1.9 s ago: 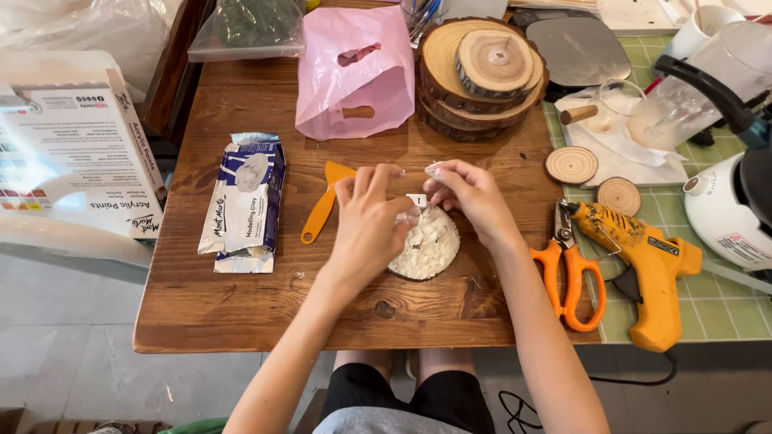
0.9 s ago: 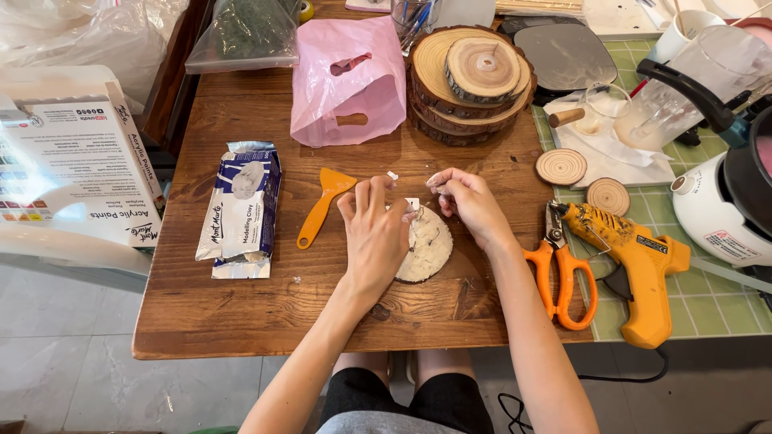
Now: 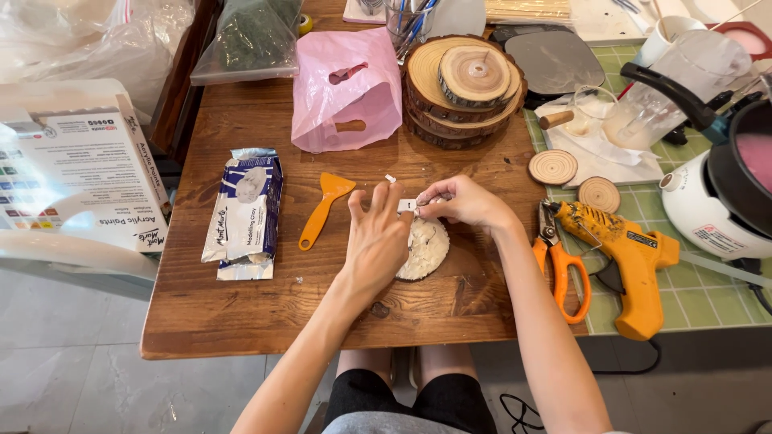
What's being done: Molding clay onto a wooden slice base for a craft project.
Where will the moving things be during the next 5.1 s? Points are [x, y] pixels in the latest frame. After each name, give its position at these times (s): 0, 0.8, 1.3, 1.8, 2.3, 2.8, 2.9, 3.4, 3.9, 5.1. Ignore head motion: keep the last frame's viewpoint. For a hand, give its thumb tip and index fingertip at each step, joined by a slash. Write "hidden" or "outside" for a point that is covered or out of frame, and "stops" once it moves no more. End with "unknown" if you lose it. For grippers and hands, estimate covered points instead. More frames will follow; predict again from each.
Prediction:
left hand: [396, 233]/[399, 221] [402, 234]/[404, 224] [392, 241]/[393, 227] [401, 230]/[408, 220] [397, 237]/[397, 240] [395, 248]/[387, 222] [395, 249]/[387, 222] [397, 244]/[391, 235] [420, 177]/[424, 169] [407, 161]/[415, 164]
right hand: [421, 214]/[416, 207] [422, 215]/[419, 209] [421, 215]/[418, 208] [420, 210]/[416, 209] [419, 217]/[417, 211] [419, 216]/[417, 209] [420, 215]/[416, 208] [420, 209]/[417, 215] [448, 165]/[439, 158] [444, 193]/[426, 191]

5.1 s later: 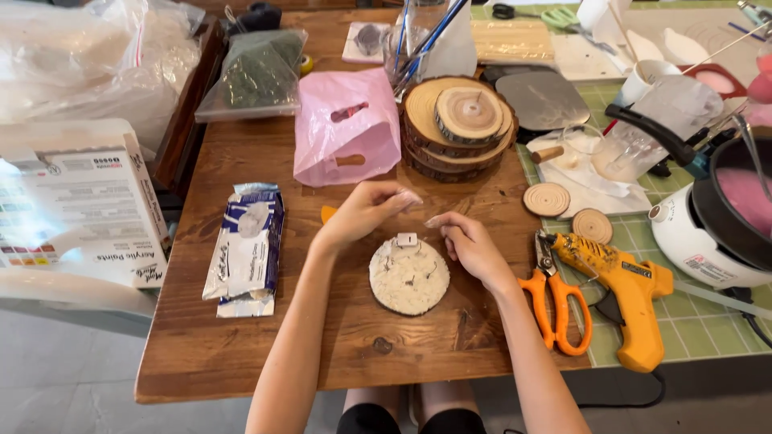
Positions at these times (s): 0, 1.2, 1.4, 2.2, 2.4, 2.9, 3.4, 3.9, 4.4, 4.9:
clay-covered wooden slice base: [409, 276] [409, 276] [409, 276] [409, 276] [409, 276] [409, 276] [409, 276] [412, 282] [414, 246] [413, 246]
left hand: [410, 200]/[418, 202] [404, 219]/[410, 217] [404, 219]/[411, 218] [405, 226]/[412, 222] [406, 226]/[411, 222] [403, 219]/[410, 218] [403, 217]/[408, 218] [393, 215]/[401, 211] [352, 249]/[361, 209] [367, 247]/[375, 227]
right hand: [446, 229]/[427, 226] [429, 246]/[428, 240] [429, 252]/[425, 243] [441, 262]/[425, 251] [441, 257]/[426, 247] [437, 268]/[430, 251] [438, 274]/[432, 262] [446, 306]/[436, 267] [447, 261]/[442, 212] [434, 279]/[451, 231]

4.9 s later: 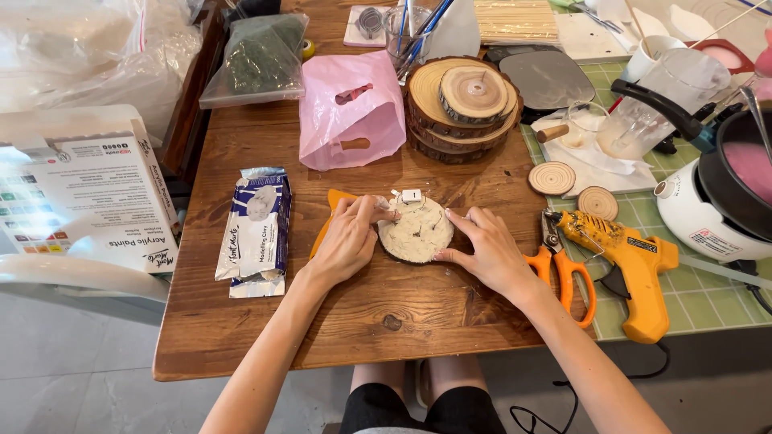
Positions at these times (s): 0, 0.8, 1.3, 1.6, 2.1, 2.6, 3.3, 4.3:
left hand: [370, 228]/[377, 208] [347, 235]/[365, 209] [346, 241]/[358, 219] [365, 261]/[370, 244] [351, 246]/[354, 232] [381, 260]/[393, 234] [386, 295]/[399, 261] [399, 294]/[402, 255]

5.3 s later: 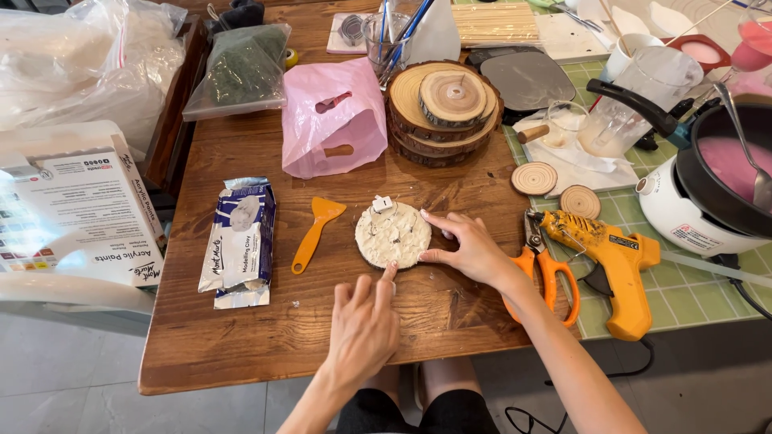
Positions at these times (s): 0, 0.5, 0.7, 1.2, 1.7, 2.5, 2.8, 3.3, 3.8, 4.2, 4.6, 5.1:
blue and white modelling clay packet: [240, 242] [240, 242] [240, 242] [240, 242] [240, 242] [241, 245] [242, 234] [246, 209] [244, 210] [244, 211] [250, 214] [259, 205]
left hand: [386, 306]/[386, 270] [378, 281]/[382, 255] [383, 280]/[383, 246] [391, 293]/[398, 254] [351, 293]/[349, 272] [273, 282]/[260, 299] [275, 268]/[260, 281] [270, 239]/[269, 257] [268, 245]/[252, 250] [269, 250]/[259, 253] [269, 252]/[264, 257] [231, 224]/[246, 217]
right hand: [420, 261]/[424, 214] [422, 252]/[423, 220] [421, 252]/[423, 220] [420, 250]/[424, 218] [437, 225]/[434, 207] [342, 319]/[327, 306] [343, 321]/[330, 311] [347, 319]/[335, 311] [284, 237]/[271, 219] [250, 210]/[247, 189] [253, 208]/[250, 186] [310, 188]/[283, 195]

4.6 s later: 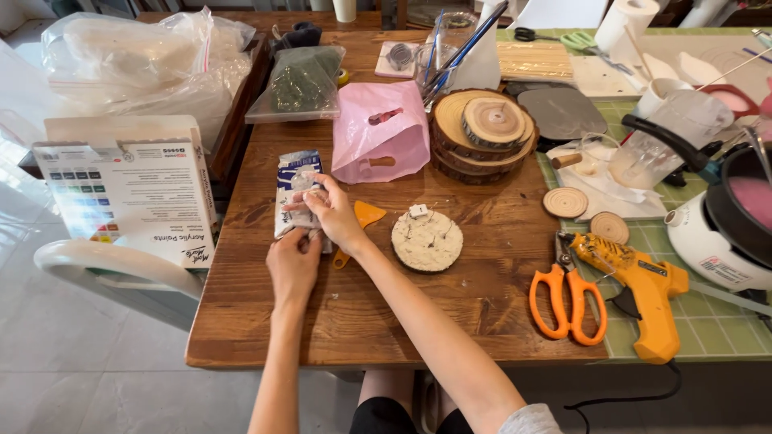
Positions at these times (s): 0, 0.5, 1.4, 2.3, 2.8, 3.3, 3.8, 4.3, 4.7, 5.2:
small lump of white clay: hidden [312, 192] [441, 169] [438, 178] [428, 168] [436, 171] [448, 168] [436, 167] [441, 167] [443, 172]
left hand: [315, 236]/[309, 240] [304, 196]/[314, 193] [439, 177]/[446, 157] [437, 180]/[432, 168] [426, 172]/[433, 161] [432, 175]/[430, 157] [451, 179]/[439, 156] [435, 172]/[441, 167] [436, 173]/[440, 171] [442, 185]/[442, 173]
right hand: [307, 193]/[305, 174] [368, 175]/[341, 181] [452, 163]/[433, 166] [453, 178]/[435, 174] [459, 165]/[439, 172] [444, 178]/[431, 168] [462, 168]/[444, 176] [457, 164]/[432, 159] [446, 177]/[441, 165] [450, 171]/[445, 163]

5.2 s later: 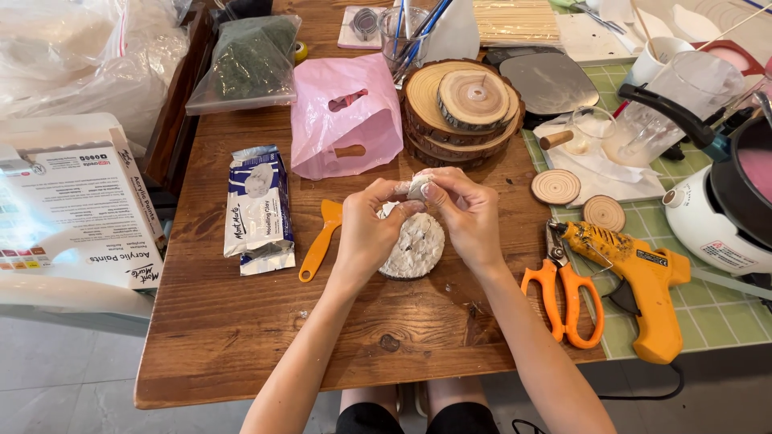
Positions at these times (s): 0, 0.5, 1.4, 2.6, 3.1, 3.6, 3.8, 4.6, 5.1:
small lump of white clay: [419, 189] [422, 252] [410, 301] [459, 287] [465, 282] [412, 286] [414, 288] hidden hidden
left hand: [418, 204]/[417, 189] [421, 254]/[421, 232] [405, 304]/[405, 295] [385, 284]/[382, 277] [398, 285]/[384, 269] [408, 283]/[413, 274] [415, 286]/[415, 284] [395, 272]/[388, 268] [408, 270]/[402, 268]
right hand: [426, 188]/[419, 178] [435, 246]/[427, 237] [420, 308]/[416, 295] [462, 289]/[455, 271] [467, 285]/[455, 269] [429, 295]/[420, 278] [423, 295]/[419, 288] [437, 274]/[432, 260] [425, 278]/[422, 258]

